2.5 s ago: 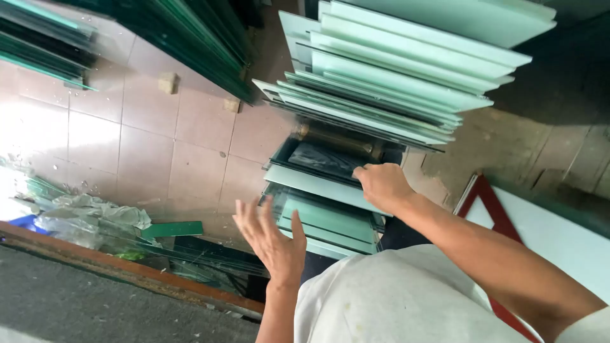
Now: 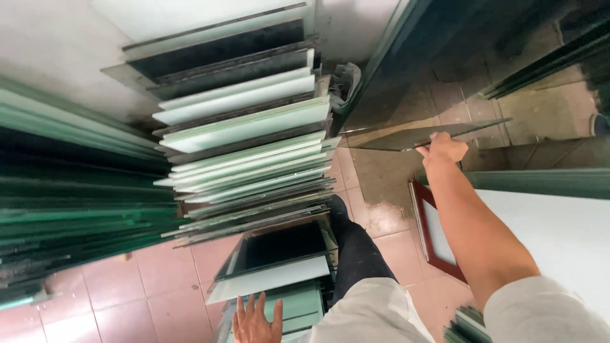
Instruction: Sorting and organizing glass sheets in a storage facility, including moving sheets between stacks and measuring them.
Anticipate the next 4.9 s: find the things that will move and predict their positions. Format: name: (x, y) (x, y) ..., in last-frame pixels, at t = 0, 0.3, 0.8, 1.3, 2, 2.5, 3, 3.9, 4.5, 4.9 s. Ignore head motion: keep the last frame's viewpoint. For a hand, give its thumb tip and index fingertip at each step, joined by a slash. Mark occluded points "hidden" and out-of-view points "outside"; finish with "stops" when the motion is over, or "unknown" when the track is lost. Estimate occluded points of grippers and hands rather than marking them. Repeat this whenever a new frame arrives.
smoky tinted glass sheet: (424, 136) (421, 114) (415, 96) (379, 114) hidden hidden hidden hidden hidden hidden
clear glass sheet: hidden hidden hidden hidden (275, 258) (275, 261) (268, 256) (263, 248) hidden hidden
bunch of dark and white glass sheets: (276, 262) (276, 262) (276, 262) (276, 262) (276, 262) (276, 262) (276, 262) (276, 262) (280, 274) (266, 272)
left hand: (280, 298)/(262, 294) (284, 300)/(263, 294) (283, 301)/(264, 295) (275, 302)/(260, 293) (276, 271)/(267, 265) (282, 282)/(272, 281) (245, 255)/(244, 270) (243, 255)/(239, 256) (256, 273)/(247, 264) (283, 287)/(274, 270)
right hand: (442, 139)/(441, 138) (424, 101)/(425, 100) (424, 71)/(421, 77) (395, 165)/(396, 162) (330, 250)/(344, 253) (334, 252)/(342, 255) (325, 242)/(330, 246) (318, 238)/(320, 239) (326, 255)/(337, 258) (314, 257)/(328, 253)

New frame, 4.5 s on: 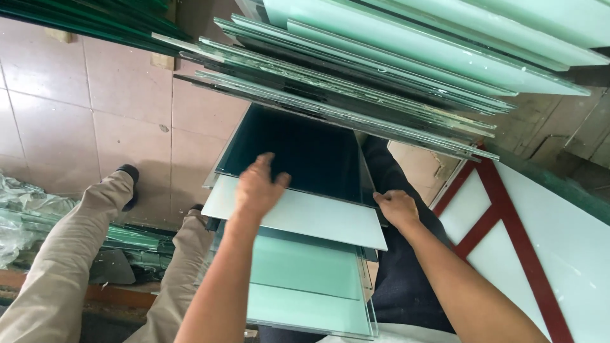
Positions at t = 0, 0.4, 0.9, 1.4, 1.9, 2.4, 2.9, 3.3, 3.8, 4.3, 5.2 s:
bunch of dark and white glass sheets: (300, 183) (297, 182) (298, 182) (302, 175) (306, 167) (311, 160) (311, 170) (308, 159) (319, 157) (325, 128) (325, 128)
left hand: (286, 178)/(273, 157) (333, 228)/(317, 189) (321, 240)/(319, 203) (323, 231)/(320, 198) (331, 217)/(321, 185) (329, 207)/(322, 178) (287, 201)/(302, 189) (293, 184)/(307, 174) (292, 178)/(308, 163) (312, 189)/(272, 188) (287, 182)/(259, 194)
right hand: (375, 193)/(381, 200) (366, 192)/(381, 193) (364, 196)/(377, 201) (365, 187)/(382, 187) (371, 169)/(381, 183) (372, 171)/(370, 176) (372, 177)/(371, 180) (378, 168)/(373, 169) (393, 167)/(379, 174) (373, 189)/(382, 197) (367, 189)/(380, 189)

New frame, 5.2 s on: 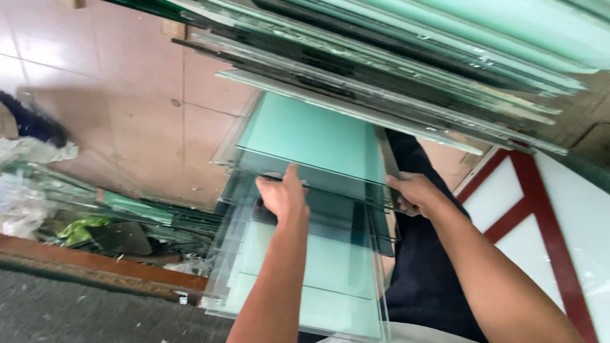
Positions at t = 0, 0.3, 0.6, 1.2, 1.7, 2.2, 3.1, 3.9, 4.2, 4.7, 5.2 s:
bunch of clear glass sheets: (307, 160) (306, 159) (309, 158) (308, 155) (307, 149) (314, 150) (314, 139) hidden hidden hidden hidden
left hand: (300, 168)/(269, 178) (309, 173)/(282, 179) (310, 179)/(290, 185) (301, 163)/(288, 175) (291, 161)/(261, 173) (279, 149)/(263, 157) (283, 139)/(275, 135) (318, 159)/(291, 164) (311, 153)/(279, 162) (297, 126)/(269, 147) (287, 134)/(271, 142)
right hand: (387, 177)/(401, 177) (387, 176)/(402, 176) (386, 179)/(402, 179) (390, 170)/(408, 170) (391, 177)/(395, 186) (387, 175)/(382, 173) (411, 154)/(395, 158) (385, 184)/(397, 193) (387, 186)/(393, 193) (396, 167)/(400, 173) (392, 168)/(395, 170)

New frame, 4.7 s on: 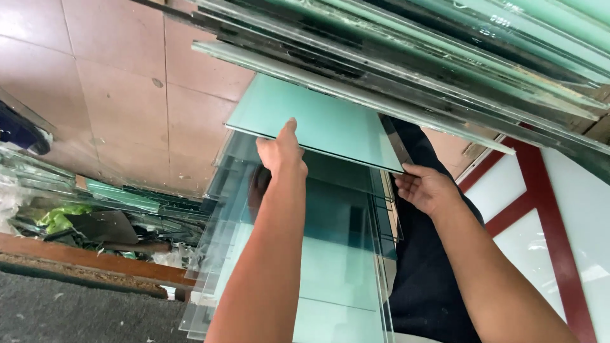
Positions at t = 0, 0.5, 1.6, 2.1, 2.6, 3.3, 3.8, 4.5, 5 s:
clear grayish glass sheet: hidden hidden (308, 147) (311, 143) (305, 125) hidden hidden hidden hidden
gray tinted glass sheet: hidden hidden hidden hidden hidden hidden hidden (281, 335) (285, 306)
left hand: (294, 121)/(262, 142) (282, 128)/(264, 136) (315, 165)/(290, 166) (315, 148)/(275, 166) (284, 132)/(269, 128) outside/(62, 254) outside outside outside
right hand: (400, 166)/(404, 172) (396, 166)/(399, 168) (380, 187)/(386, 195) (394, 171)/(401, 179) (391, 157)/(394, 158) (392, 319)/(386, 268) outside/(316, 336) outside/(329, 335) outside/(338, 305)

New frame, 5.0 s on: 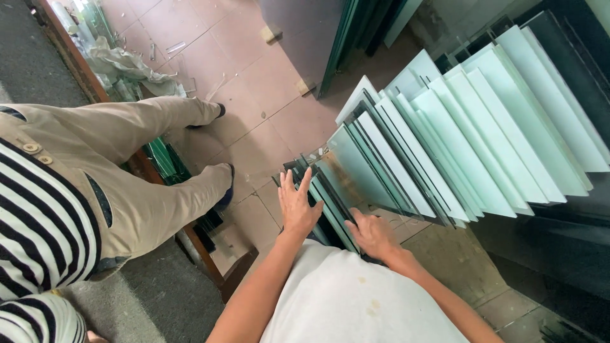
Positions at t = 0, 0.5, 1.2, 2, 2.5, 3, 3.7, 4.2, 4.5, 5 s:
gray tinted glass sheet: (338, 195) (359, 176) (369, 166) (377, 176) (382, 170) (377, 173) hidden hidden hidden hidden
gray-green frosted glass sheets: hidden hidden hidden hidden hidden hidden (369, 182) (385, 181) (387, 178) hidden
left hand: (320, 202)/(306, 169) (310, 187)/(295, 163) (352, 205)/(350, 188) (347, 205)/(347, 199) (343, 207)/(343, 204) (349, 207)/(347, 201) (356, 180)/(329, 172) (372, 179)/(353, 171) (378, 170)/(352, 163) (369, 177)/(357, 166)
right hand: (349, 222)/(353, 213) (386, 203)/(387, 203) (396, 188)/(402, 186) (388, 191)/(391, 188) (397, 186)/(399, 184) (389, 191)/(391, 189) (374, 211)/(370, 204) (382, 212)/(378, 201) (388, 203)/(382, 194) (435, 213)/(438, 199)

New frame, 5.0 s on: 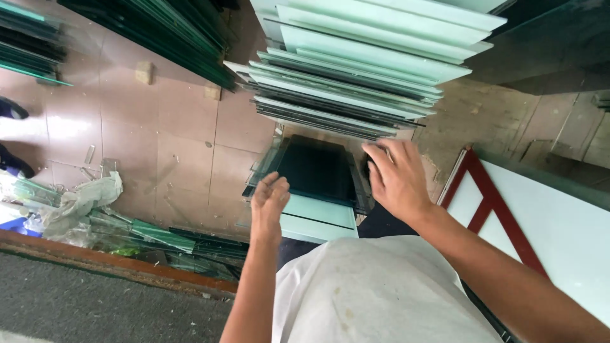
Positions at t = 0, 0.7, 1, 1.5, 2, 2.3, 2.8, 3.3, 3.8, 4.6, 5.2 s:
pair of pale green frosted glass sheets: (315, 217) (315, 217) (315, 217) (315, 217) (315, 217) (315, 217) (315, 217) (302, 197) (316, 179) (315, 180) (327, 145)
left hand: (286, 182)/(276, 172) (318, 188)/(303, 190) (316, 188)/(302, 193) (311, 172)/(290, 188) (301, 166)/(291, 173) (300, 160)/(289, 170) (236, 164)/(222, 163) (274, 201)/(261, 224) (236, 174)/(268, 184) (280, 180)/(273, 183) (250, 174)/(251, 177)
right hand: (373, 161)/(364, 148) (348, 196)/(360, 205) (347, 198)/(360, 207) (350, 176)/(358, 189) (348, 178)/(353, 184) (350, 174)/(353, 179) (361, 190)/(362, 190) (334, 208)/(353, 208) (345, 188)/(351, 193) (329, 189)/(346, 198) (370, 184)/(369, 188)

